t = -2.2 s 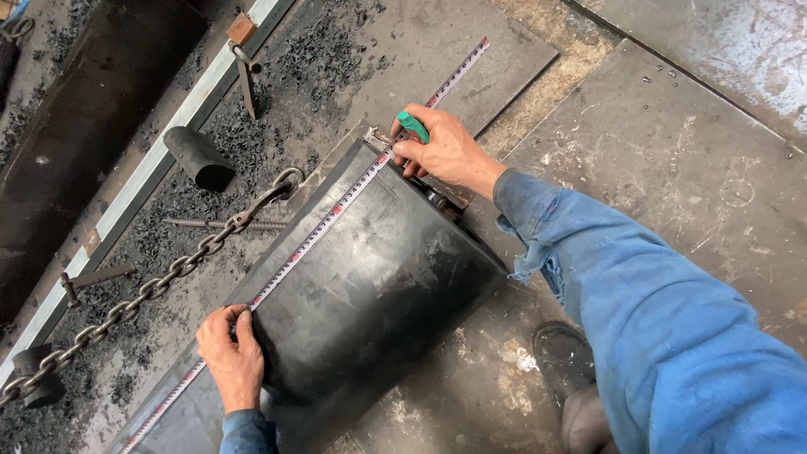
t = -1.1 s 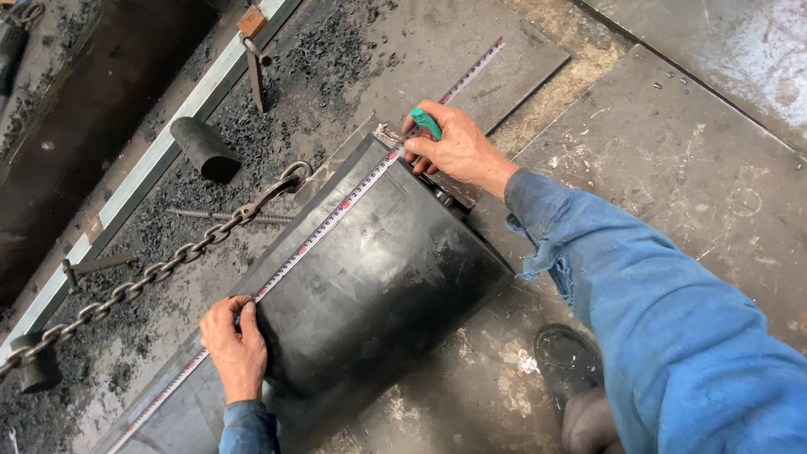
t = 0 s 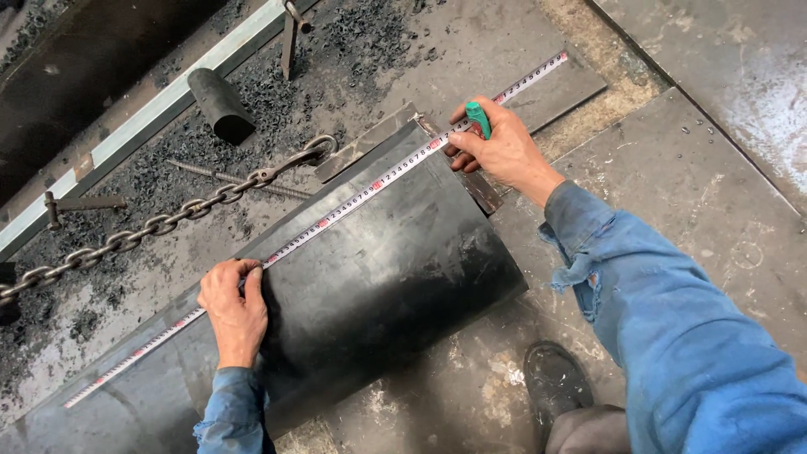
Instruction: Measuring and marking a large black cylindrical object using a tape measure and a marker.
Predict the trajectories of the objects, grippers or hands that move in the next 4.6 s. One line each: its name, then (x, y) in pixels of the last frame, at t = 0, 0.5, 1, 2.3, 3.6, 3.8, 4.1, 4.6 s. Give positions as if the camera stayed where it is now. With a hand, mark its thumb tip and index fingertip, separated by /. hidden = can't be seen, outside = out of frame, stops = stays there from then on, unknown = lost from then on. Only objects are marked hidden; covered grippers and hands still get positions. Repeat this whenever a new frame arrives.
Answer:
white measuring tape strip: (323, 223) (324, 223) (325, 223) (314, 224) (294, 239) (295, 239) (301, 238) (312, 234)
green marker with white tip: (478, 121) (478, 120) (480, 120) (507, 65) (360, 180) (361, 181) (362, 181) (371, 172)
right hand: (454, 135)/(454, 123) (455, 135)/(456, 124) (457, 135)/(457, 125) (472, 80)/(480, 71) (345, 194)/(350, 186) (346, 195)/(350, 187) (348, 195)/(352, 184) (354, 185)/(358, 176)

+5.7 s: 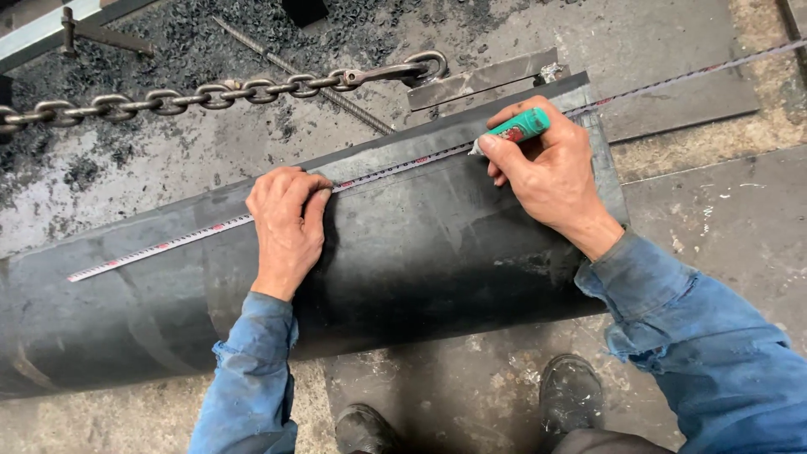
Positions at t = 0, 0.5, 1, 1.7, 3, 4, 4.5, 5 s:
green marker with white tip: (512, 130) (502, 136) (499, 138) (496, 138) (497, 137) (501, 138) (589, 84) (797, 18)
right hand: (487, 137)/(493, 127) (477, 145)/(486, 135) (473, 147)/(484, 136) (472, 147)/(483, 139) (474, 146)/(485, 142) (474, 144)/(485, 141) (586, 71)/(584, 77) outside

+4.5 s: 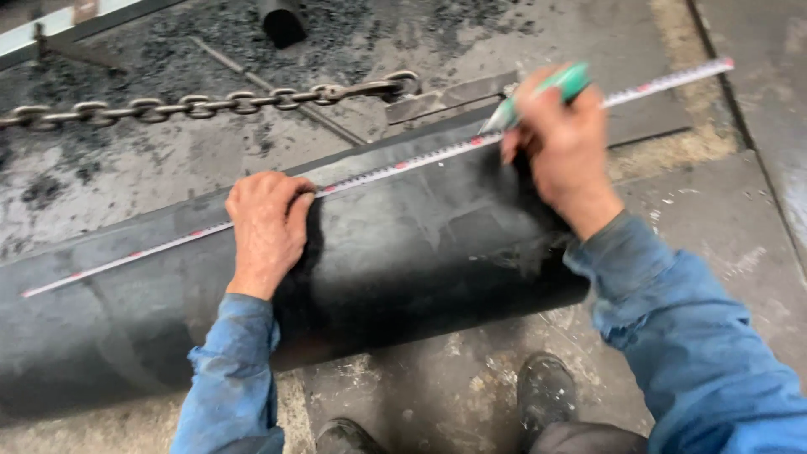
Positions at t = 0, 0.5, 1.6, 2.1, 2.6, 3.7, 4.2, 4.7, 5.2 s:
white measuring tape strip: (376, 174) (384, 173) (376, 169) (378, 172) (390, 172) (417, 161) stops
green marker with white tip: (545, 93) (704, 43) (620, 72) (625, 74) (628, 77) (621, 77) (626, 79) (630, 85) (631, 88)
right hand: (541, 82)/(540, 88) (689, 22)/(689, 11) (582, 104)/(590, 86) (584, 112)/(593, 86) (585, 120)/(598, 91) (575, 128)/(600, 97) (573, 124)/(603, 97) (569, 125)/(603, 98) (567, 126)/(602, 99)

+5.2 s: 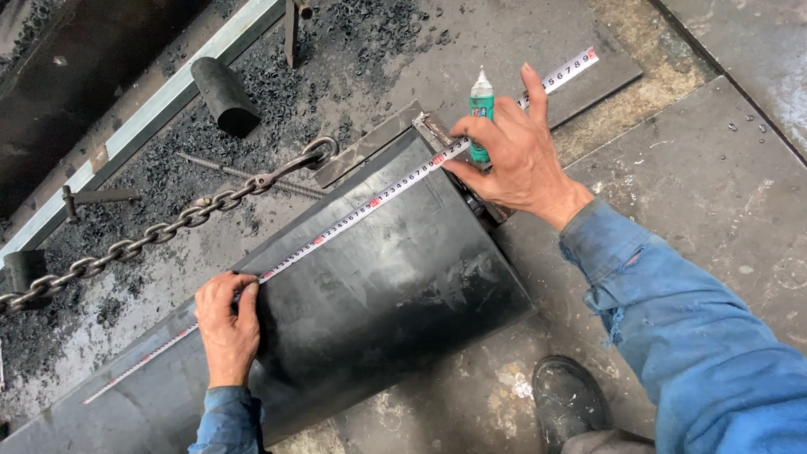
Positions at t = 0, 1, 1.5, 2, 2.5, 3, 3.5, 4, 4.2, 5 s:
white measuring tape strip: (317, 241) (318, 243) (319, 244) (319, 245) (320, 245) (320, 245) (316, 239) (324, 236) (320, 235) (294, 249)
green marker with white tip: (480, 113) (485, 116) (487, 118) (489, 118) (489, 118) (488, 119) (489, 107) (489, 97) (410, 160) (359, 206)
right hand: (442, 164)/(455, 134) (445, 163)/(459, 134) (448, 165)/(463, 135) (448, 167)/(463, 137) (452, 168)/(463, 136) (451, 167)/(463, 136) (454, 161)/(468, 129) (451, 156)/(456, 113) (389, 174)/(378, 145) (343, 214)/(349, 207)

